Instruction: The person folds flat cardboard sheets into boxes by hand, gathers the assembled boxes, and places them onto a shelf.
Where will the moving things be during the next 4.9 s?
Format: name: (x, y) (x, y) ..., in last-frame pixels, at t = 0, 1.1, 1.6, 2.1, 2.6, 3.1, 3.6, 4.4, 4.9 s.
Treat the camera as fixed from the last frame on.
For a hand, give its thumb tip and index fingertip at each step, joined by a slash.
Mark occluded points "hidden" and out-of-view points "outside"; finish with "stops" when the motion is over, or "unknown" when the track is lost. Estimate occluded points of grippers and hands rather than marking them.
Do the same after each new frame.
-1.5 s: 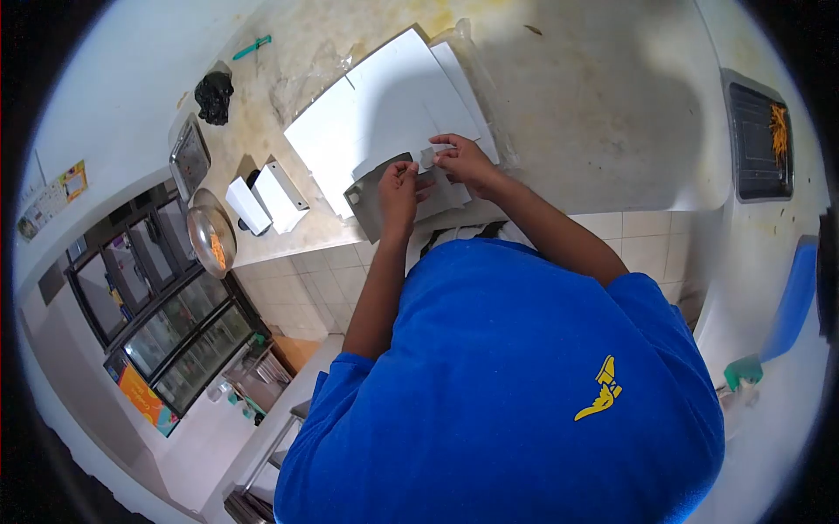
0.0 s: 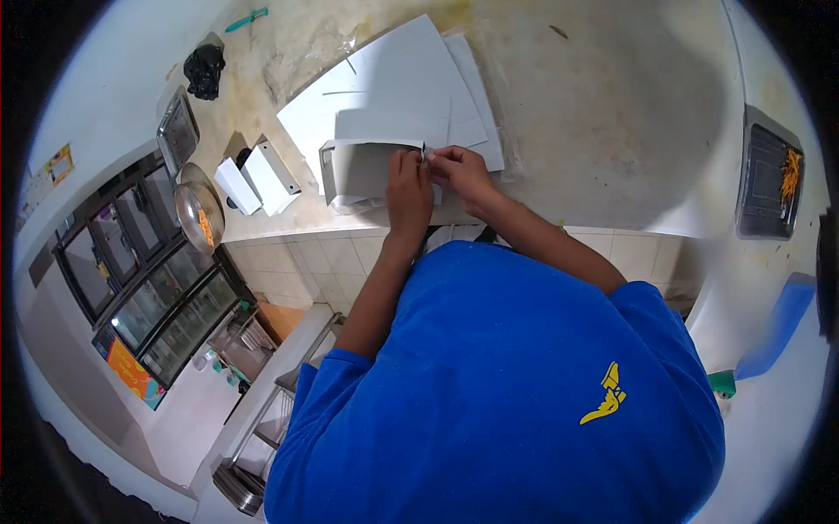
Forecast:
grey and white cardboard clamshell box: (378, 174) (382, 155) (381, 145) (370, 139) (298, 120) (374, 135) (399, 129) (416, 120) (426, 113)
left hand: (425, 165)/(421, 157) (419, 186)/(418, 180) (393, 186)/(390, 176) (385, 186)/(383, 174) (282, 161)/(314, 141) (328, 195)/(350, 185) (385, 221)/(382, 208) (388, 133)/(367, 100) (396, 132)/(394, 102)
right hand: (430, 156)/(430, 155) (434, 175)/(426, 172) (433, 155)/(428, 151) (421, 157)/(416, 151) (393, 177)/(380, 173) (471, 112)/(467, 107) (361, 109)/(355, 94) (442, 102)/(461, 82) (452, 148)/(467, 124)

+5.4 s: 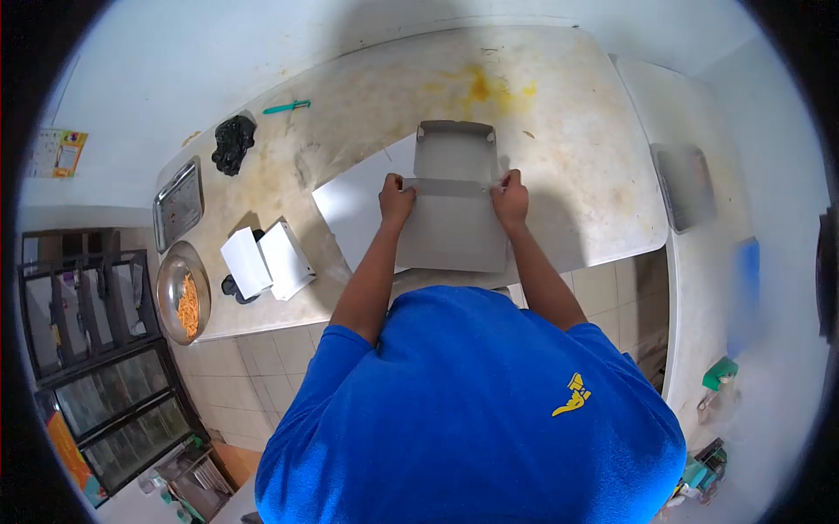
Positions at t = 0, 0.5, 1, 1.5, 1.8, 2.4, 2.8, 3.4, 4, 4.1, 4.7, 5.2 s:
grey and white cardboard clamshell box: (455, 193) (432, 217) (433, 218) (443, 217) (442, 216) (438, 212) (436, 211) (441, 219) stops
left hand: (414, 187)/(403, 182) (395, 243)/(392, 238) (400, 246)/(391, 237) (401, 227)/(403, 234) (401, 228)/(408, 237) (398, 232)/(403, 239) (395, 232)/(400, 237) (403, 238)/(397, 237) (401, 236)/(394, 239) (401, 236)/(394, 238) (400, 233)/(393, 233) (472, 220)/(462, 221)
right hand: (488, 189)/(503, 181) (468, 240)/(482, 229) (404, 235)/(410, 233) (416, 232)/(417, 225) (414, 233)/(415, 227) (411, 235)/(413, 228) (408, 234)/(413, 227) (409, 234)/(404, 236) (403, 235)/(399, 239) (403, 234)/(399, 238) (478, 224)/(480, 212) (479, 234)/(478, 224)

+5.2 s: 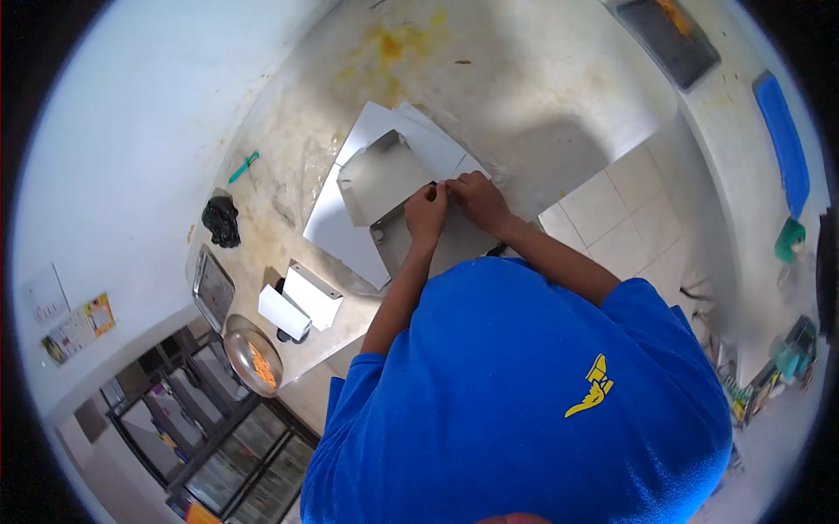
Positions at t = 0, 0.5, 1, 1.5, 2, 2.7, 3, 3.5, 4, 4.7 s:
grey and white cardboard clamshell box: (406, 206) (405, 209) (392, 214) (393, 206) (402, 203) (397, 207) (396, 188) (394, 204) (400, 196) (404, 184)
left hand: (441, 186)/(435, 190) (439, 202)/(432, 200) (428, 204)/(422, 206) (427, 198)/(423, 204) (433, 204)/(434, 205) (444, 204)/(440, 202) (443, 204)/(439, 203) (445, 214)/(440, 210) (443, 223)/(437, 215) (431, 213)/(433, 210)
right hand: (457, 196)/(450, 186) (452, 201)/(453, 179) (435, 197)/(439, 201) (441, 187)/(450, 174) (445, 196)/(446, 174) (452, 200)/(449, 182) (452, 203)/(447, 188) (450, 205)/(444, 197) (450, 210)/(447, 199) (454, 207)/(440, 205)

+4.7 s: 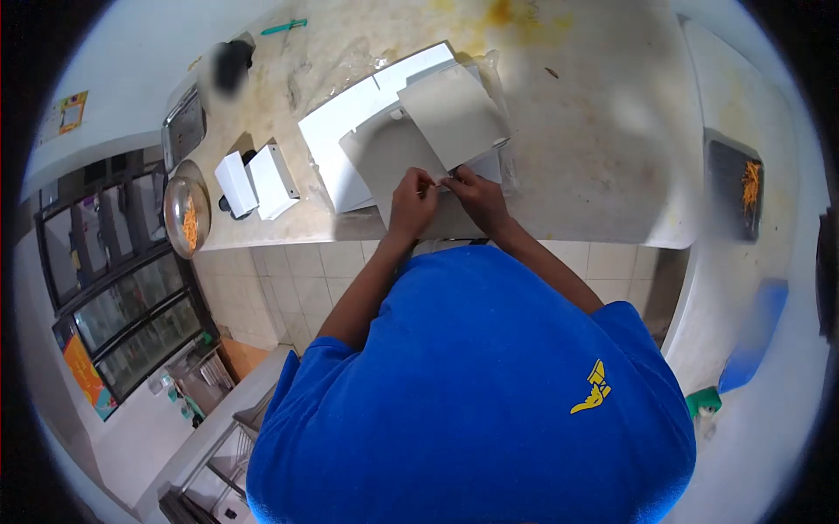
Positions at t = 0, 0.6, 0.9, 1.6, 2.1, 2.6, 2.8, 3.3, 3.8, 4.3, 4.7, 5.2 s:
grey and white cardboard clamshell box: (425, 140) (434, 153) (430, 150) (425, 133) (430, 133) (440, 130) (445, 125) (424, 118) (387, 123) (375, 129) stops
left hand: (431, 181)/(434, 179) (444, 189)/(442, 190) (432, 196)/(437, 187) (361, 164)/(363, 164) (377, 187)/(373, 176) (361, 155)/(354, 148) (371, 113)/(362, 99) (346, 137)/(346, 132) (335, 172)/(328, 159) (357, 193)/(344, 180) (367, 214)/(349, 191) (354, 206)/(347, 191)
right hand: (455, 190)/(444, 180) (457, 209)/(453, 202) (448, 202)/(445, 194) (438, 177)/(440, 178) (398, 190)/(402, 188) (387, 185)/(393, 178) (388, 180)/(387, 173) (390, 182)/(384, 172) (404, 203)/(390, 193) (410, 205)/(397, 190) (409, 206)/(396, 188) (420, 200)/(418, 201)

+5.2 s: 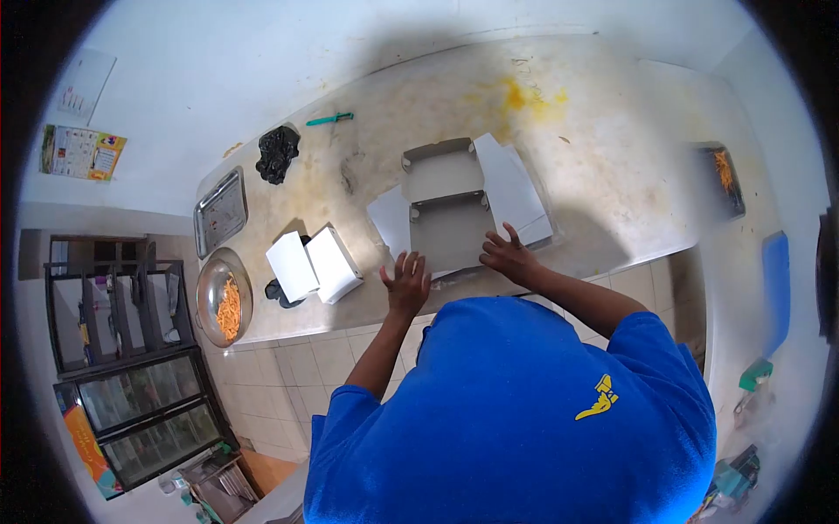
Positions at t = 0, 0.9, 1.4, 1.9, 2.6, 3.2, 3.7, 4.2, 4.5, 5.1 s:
grey and white cardboard clamshell box: (448, 202) (450, 196) (451, 199) (451, 197) (449, 184) (459, 163) (459, 183) (458, 183) (457, 184) (466, 199)
left hand: (428, 276)/(422, 261) (441, 266)/(445, 263) (449, 279)/(461, 271) (436, 274)/(458, 260) (434, 257)/(454, 245) (448, 229)/(462, 221) (446, 235)/(451, 231) (448, 235)/(451, 232) (449, 238)/(453, 235) (484, 263)/(483, 251)
right hand: (493, 259)/(491, 260) (490, 259)/(485, 258) (497, 252)/(487, 244) (513, 246)/(509, 247) (491, 226)/(483, 229) (487, 221)/(489, 221) (488, 231)/(488, 230) (515, 234)/(511, 221) (514, 238)/(515, 227) (491, 255)/(489, 250)

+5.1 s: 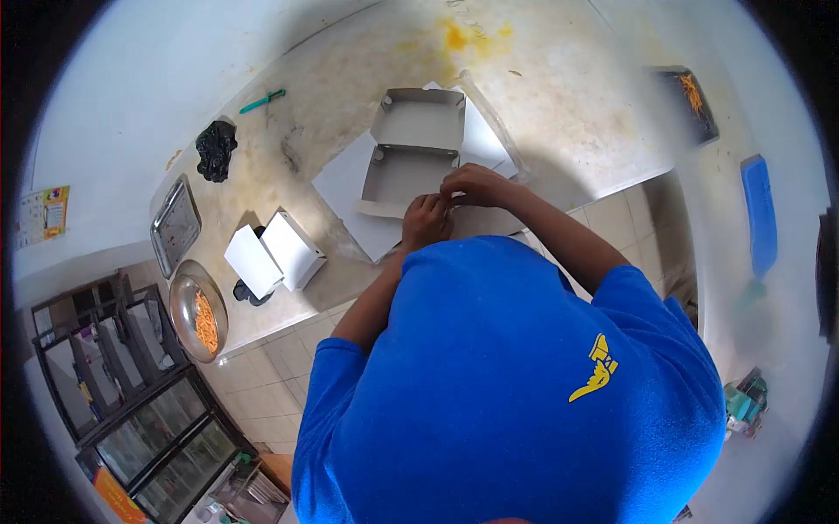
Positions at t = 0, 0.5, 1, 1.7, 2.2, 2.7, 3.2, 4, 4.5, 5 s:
grey and white cardboard clamshell box: (416, 151) (414, 148) (414, 139) (417, 140) (415, 143) (419, 128) (425, 129) (416, 141) (423, 154) (404, 158)
left hand: (448, 215)/(444, 202) (434, 218)/(433, 212) (429, 208)/(422, 205) (366, 197)/(363, 196) (372, 191)/(370, 186) (387, 195)/(390, 176) (399, 183)/(401, 181) (423, 204)/(424, 200) (449, 213)/(447, 207) (414, 217)/(404, 210)
right hand: (453, 206)/(450, 201) (453, 194)/(454, 192) (439, 203)/(439, 195) (432, 203)/(438, 198) (439, 207)/(436, 207) (447, 185)/(447, 181) (468, 186)/(464, 182) (471, 183)/(461, 176) (480, 187)/(474, 173) (437, 222)/(434, 211)

